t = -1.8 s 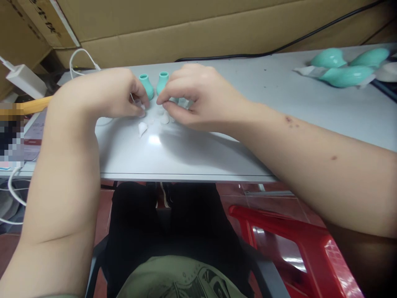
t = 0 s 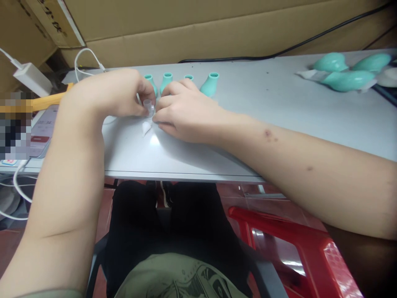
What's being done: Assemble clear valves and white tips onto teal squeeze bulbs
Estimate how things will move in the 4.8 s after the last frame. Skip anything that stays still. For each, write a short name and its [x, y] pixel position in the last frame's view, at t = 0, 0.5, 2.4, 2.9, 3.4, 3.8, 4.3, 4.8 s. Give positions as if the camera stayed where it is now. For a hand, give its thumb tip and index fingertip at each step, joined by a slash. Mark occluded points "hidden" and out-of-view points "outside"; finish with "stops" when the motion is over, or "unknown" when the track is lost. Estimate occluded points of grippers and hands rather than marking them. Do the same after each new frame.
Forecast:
clear plastic valve: [148, 106] [149, 104] hidden [164, 84] [165, 86] [164, 85] [164, 87] [165, 90]
right hand: [162, 119]/[164, 125] [160, 118]/[162, 128] [176, 89]/[171, 94] [175, 92]/[171, 94] [174, 93]/[170, 95] [173, 96]/[170, 95] stops

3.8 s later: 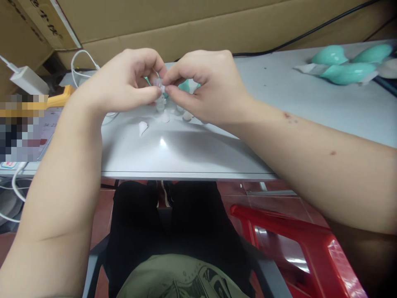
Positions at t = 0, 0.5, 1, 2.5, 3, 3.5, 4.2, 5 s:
clear plastic valve: [158, 84] [159, 86] [160, 89] [159, 92] [158, 95] [156, 95] [154, 98] [154, 103]
left hand: [161, 97]/[167, 86] [164, 99]/[166, 87] [165, 100]/[169, 89] [163, 101]/[161, 98] [162, 106]/[162, 101] [160, 106]/[164, 103] [156, 107]/[158, 106] [155, 112]/[157, 110]
right hand: [168, 94]/[165, 94] [169, 91]/[166, 94] [169, 92]/[167, 96] [168, 95]/[167, 98] [164, 101]/[166, 100] [168, 100]/[165, 106] [167, 106]/[162, 113] [165, 110]/[162, 117]

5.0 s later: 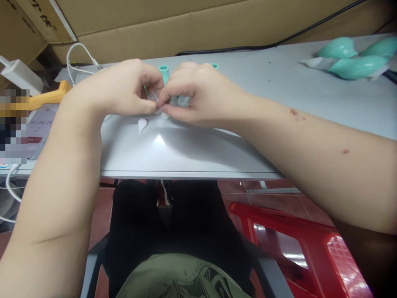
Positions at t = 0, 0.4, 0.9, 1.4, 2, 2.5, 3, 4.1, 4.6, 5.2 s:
right hand: [166, 105]/[162, 113] [166, 105]/[161, 114] [167, 108]/[160, 115] [167, 109]/[159, 117] [166, 111]/[161, 118] [166, 111]/[160, 118] [168, 114]/[160, 123] [169, 112]/[162, 120] [169, 110]/[162, 119] [169, 110]/[161, 116]

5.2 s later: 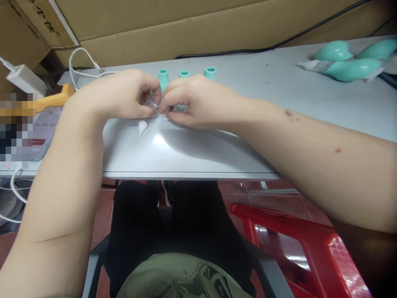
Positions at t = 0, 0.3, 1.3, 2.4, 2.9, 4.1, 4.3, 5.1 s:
teal squeeze bulb: hidden hidden [146, 75] [146, 75] [146, 75] [140, 64] [130, 42] [155, 77]
clear plastic valve: [151, 105] [149, 105] [147, 104] [162, 69] [176, 64] [177, 77] [180, 60] [175, 68]
left hand: [154, 112]/[154, 107] [152, 114]/[151, 108] [149, 114]/[149, 109] [176, 82]/[175, 26] [146, 68]/[163, 40] [142, 56]/[143, 59] [131, 33]/[133, 24] [173, 85]/[166, 91]
right hand: [169, 113]/[161, 118] [169, 112]/[162, 117] [171, 119]/[177, 127] [172, 87]/[157, 70] [173, 79]/[182, 70] [173, 80]/[183, 74] [176, 65]/[192, 49] [177, 55]/[183, 53]

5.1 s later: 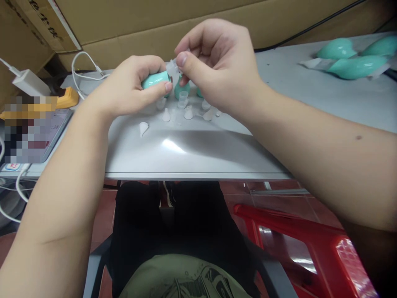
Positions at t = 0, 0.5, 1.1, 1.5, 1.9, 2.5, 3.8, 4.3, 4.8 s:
clear plastic valve: [174, 71] [171, 72] [174, 71] [181, 65] [181, 76] [178, 77] [177, 69] [178, 74] [182, 81]
small white valve disc: hidden hidden hidden hidden hidden hidden [170, 72] [176, 75] [180, 79]
left hand: [172, 88]/[165, 94] [164, 83]/[162, 86] [168, 86]/[165, 90] [175, 81]/[171, 88] [171, 94]/[161, 93] [171, 92]/[160, 94] [171, 93]/[157, 94] stops
right hand: [176, 58]/[181, 57] [170, 66]/[180, 64] [168, 62]/[180, 64] [165, 68]/[179, 65] [165, 82]/[170, 81] [166, 82]/[178, 76] [168, 84]/[175, 68] [166, 83]/[172, 73] [170, 95]/[189, 77]

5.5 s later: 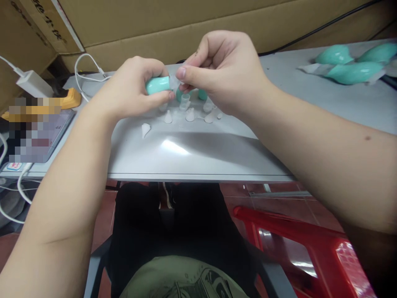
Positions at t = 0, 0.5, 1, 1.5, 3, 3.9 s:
teal squeeze bulb: [158, 84] [159, 81] [157, 74] [158, 77] [164, 85] [136, 55]
clear plastic valve: [176, 80] [177, 73] [178, 71] [177, 73] [178, 82] [157, 42]
left hand: [176, 96]/[164, 97] [179, 87]/[163, 91] [170, 76]/[170, 86] [169, 83]/[170, 85] [174, 93]/[176, 92] [150, 54]/[156, 56]
right hand: [171, 69]/[199, 71] [177, 54]/[201, 66] [172, 52]/[187, 65] [174, 51]/[190, 65] [173, 85]/[186, 83] [177, 86]/[178, 82]

